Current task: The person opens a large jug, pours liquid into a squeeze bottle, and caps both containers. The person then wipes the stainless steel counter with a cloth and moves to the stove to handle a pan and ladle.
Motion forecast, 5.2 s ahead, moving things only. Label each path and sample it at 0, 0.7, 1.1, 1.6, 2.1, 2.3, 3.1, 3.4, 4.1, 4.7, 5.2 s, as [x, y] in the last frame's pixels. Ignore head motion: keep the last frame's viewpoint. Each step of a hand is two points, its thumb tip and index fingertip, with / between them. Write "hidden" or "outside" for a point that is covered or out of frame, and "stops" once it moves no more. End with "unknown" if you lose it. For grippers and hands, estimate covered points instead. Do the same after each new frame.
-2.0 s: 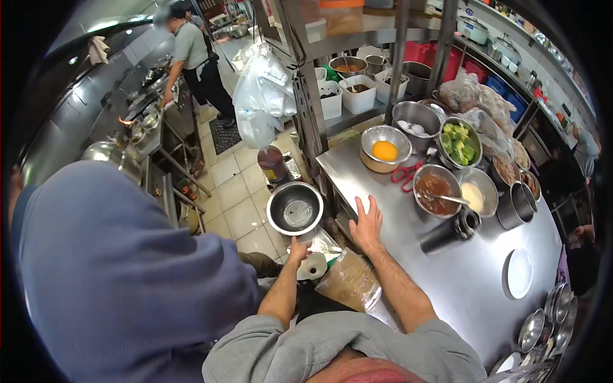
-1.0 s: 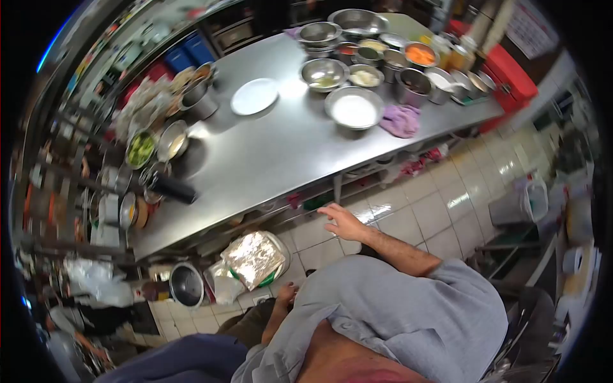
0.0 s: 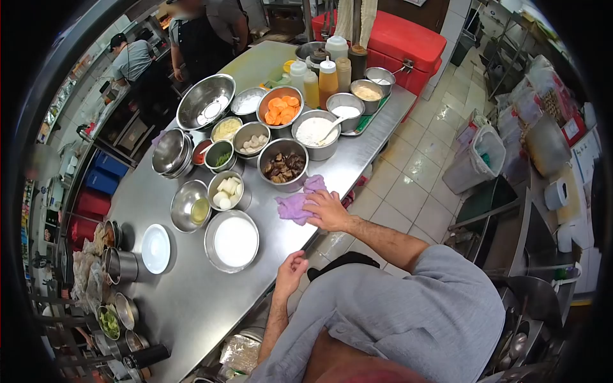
translucent squeeze bottle: [343, 75] [343, 75] [341, 74] [345, 69] [335, 69] [338, 70] [341, 63] [354, 49] [422, 106] [437, 124] [448, 138]
squeeze bottle cap: hidden hidden hidden hidden hidden hidden [336, 48] [357, 27] [445, 77] [461, 99] [469, 123]
black thermos flask: [147, 357] [147, 357] [147, 357] [145, 358] [149, 350] [159, 347] [316, 305] [301, 311] hidden hidden [316, 273]
left hand: [307, 262]/[303, 252] [294, 245]/[284, 246] [207, 326]/[203, 330] [141, 351]/[140, 368] [134, 343]/[135, 355] [146, 337]/[146, 349] [319, 295]/[304, 312] [302, 302]/[289, 320] [237, 313]/[234, 305] [247, 302]/[240, 306] [329, 269]/[305, 267]
right hand: [312, 221]/[305, 208] [341, 72]/[332, 56] [339, 65]/[335, 54] [341, 62]/[333, 59] [345, 72]/[343, 47] [339, 72]/[344, 47] [334, 63]/[331, 51] [350, 44]/[347, 33] [434, 91]/[437, 74] [448, 113]/[454, 93] [453, 132]/[464, 116]

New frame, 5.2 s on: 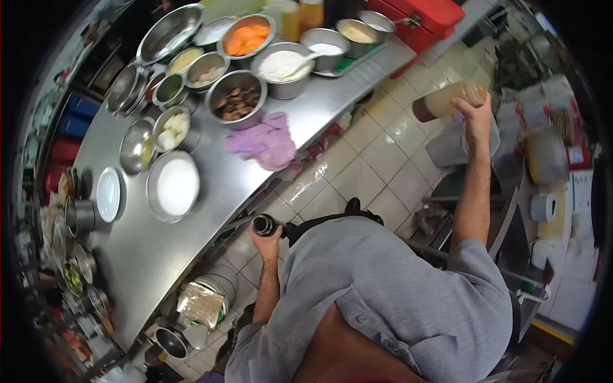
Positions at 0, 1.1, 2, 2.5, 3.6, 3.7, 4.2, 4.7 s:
translucent squeeze bottle: [447, 101] [478, 119] [495, 68] [493, 39] outside outside outside outside
squeeze bottle cap: [476, 94] [492, 116] [495, 66] [496, 37] outside outside outside outside
left hand: [280, 225]/[255, 220] [319, 124]/[303, 124] [498, 82]/[489, 58] [493, 46]/[489, 35] outside outside outside outside
right hand: [455, 97]/[471, 85] [480, 120]/[490, 112] [496, 73]/[495, 62] [493, 41]/[498, 35] outside outside outside outside

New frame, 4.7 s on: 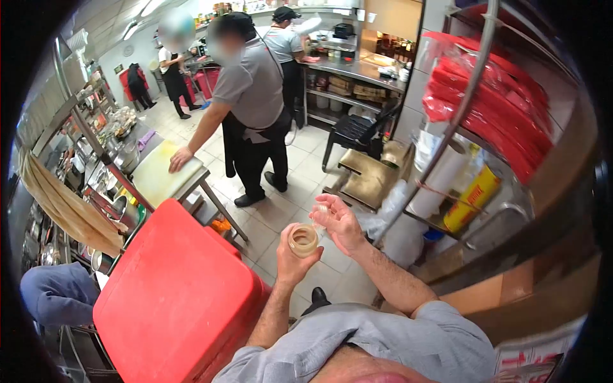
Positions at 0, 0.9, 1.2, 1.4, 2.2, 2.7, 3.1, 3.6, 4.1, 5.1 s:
translucent squeeze bottle: [304, 240] [306, 126] [303, 110] [304, 99] [309, 71] [297, 69] [285, 65] [260, 55] [224, 55] [192, 75]
squeeze bottle cap: [320, 214] [305, 115] [303, 105] [308, 97] [307, 67] [292, 65] [278, 63] [253, 52] [218, 53] [187, 73]
left hand: [321, 250]/[298, 227] [317, 133]/[308, 121] [308, 116]/[305, 106] [309, 105]/[308, 96] [317, 72]/[309, 69] [304, 69]/[296, 67] [291, 65]/[281, 64] [263, 53]/[253, 54] [227, 54]/[220, 54] [194, 73]/[186, 75]
right hand: [318, 215]/[317, 200] [299, 109]/[302, 116] [306, 97]/[304, 104] [312, 89]/[308, 95] [316, 71]/[316, 74] [305, 71]/[305, 72] [295, 66]/[296, 68] [278, 59]/[279, 60] [252, 62]/[253, 63] [212, 74]/[213, 75]

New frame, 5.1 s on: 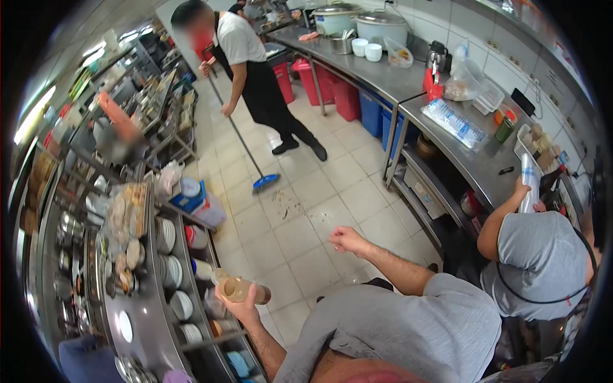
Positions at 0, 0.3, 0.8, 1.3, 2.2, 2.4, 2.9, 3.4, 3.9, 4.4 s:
translucent squeeze bottle: [243, 291] [247, 226] [290, 136] [299, 84] [277, 48] [277, 46] [272, 36] [271, 32] [268, 32] [260, 31]
squeeze bottle cap: [220, 277] [230, 208] [276, 121] [291, 74] [271, 43] [271, 42] [271, 32] [270, 29] [269, 29] [260, 28]
left hand: [253, 285]/[221, 280] [258, 223]/[233, 210] [300, 134]/[279, 126] [308, 83]/[293, 78] [283, 47]/[271, 46] [282, 45]/[272, 45] [276, 36]/[273, 34] [274, 32]/[271, 31] [271, 33]/[270, 30] [263, 31]/[261, 30]
right hand: [328, 239]/[331, 240] [340, 201]/[343, 202] [364, 124]/[365, 126] [350, 97]/[352, 100] [305, 48]/[307, 50] [295, 46]/[296, 46] [288, 42]/[291, 42] [299, 18]/[303, 17] [290, 29]/[293, 27] [284, 30]/[287, 28]

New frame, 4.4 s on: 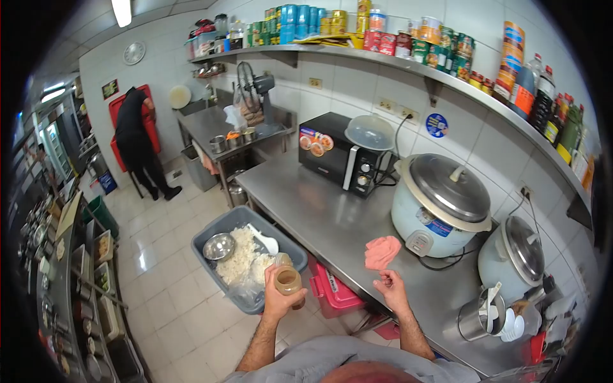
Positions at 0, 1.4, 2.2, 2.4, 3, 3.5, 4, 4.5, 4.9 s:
translucent squeeze bottle: [288, 284] [110, 255] [130, 166] [142, 150] [180, 119] [202, 107] [206, 113] [203, 106] [199, 108]
squeeze bottle cap: [283, 260] [104, 243] [131, 158] [141, 143] [182, 112] [206, 101] [212, 108] [208, 101] [205, 102]
large clear jug with yellow cap: hidden [237, 39] [237, 39] [237, 39] [237, 39] [236, 44] [241, 41] [222, 43] [205, 49]
left hand: [306, 292]/[288, 271] [116, 255]/[104, 246] [133, 167]/[129, 160] [145, 150]/[141, 145] [181, 119]/[182, 114] [201, 106]/[206, 103] [206, 113]/[211, 110] [202, 106]/[208, 102] [197, 109]/[205, 103]
right hand: [374, 284]/[380, 274] [161, 206]/[166, 200] [175, 148]/[180, 144] [191, 129]/[196, 124] [208, 64]/[213, 59] [226, 42]/[231, 36] [231, 37]/[235, 32] [210, 36]/[215, 32] [191, 41]/[194, 39]

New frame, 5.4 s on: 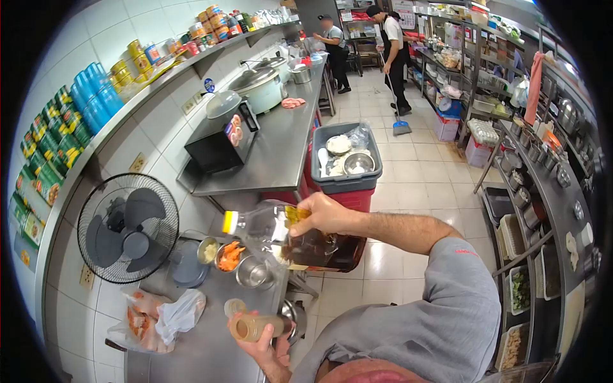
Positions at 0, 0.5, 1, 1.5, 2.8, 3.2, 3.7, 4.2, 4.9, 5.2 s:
translucent squeeze bottle: [260, 327] [290, 236] [255, 199] [265, 173] [282, 138] [282, 135] [275, 132] [277, 134] [275, 141] [274, 143]
squeeze bottle cap: [236, 308] [272, 215] [239, 185] [249, 162] [280, 127] [281, 125] [269, 123] [277, 123] [275, 130] [275, 132]
large clear jug with yellow cap: [297, 237] [305, 174] [272, 153] [269, 141] [266, 131] stops
left hand: [268, 327]/[237, 313] [303, 237]/[277, 223] [263, 199]/[242, 192] [272, 171]/[252, 169] [292, 141]/[283, 133] [291, 137]/[283, 129] [281, 134]/[276, 126] [285, 137]/[281, 131] [284, 144]/[280, 138] [284, 146]/[279, 140]
right hand: [292, 234]/[297, 228] [299, 161]/[302, 161] [267, 145]/[273, 144] [270, 131]/[264, 122] [250, 121]/[251, 118] [251, 121]/[251, 118] [252, 123]/[249, 119] [252, 123]/[254, 119] [254, 121]/[254, 118] [257, 121]/[252, 121]

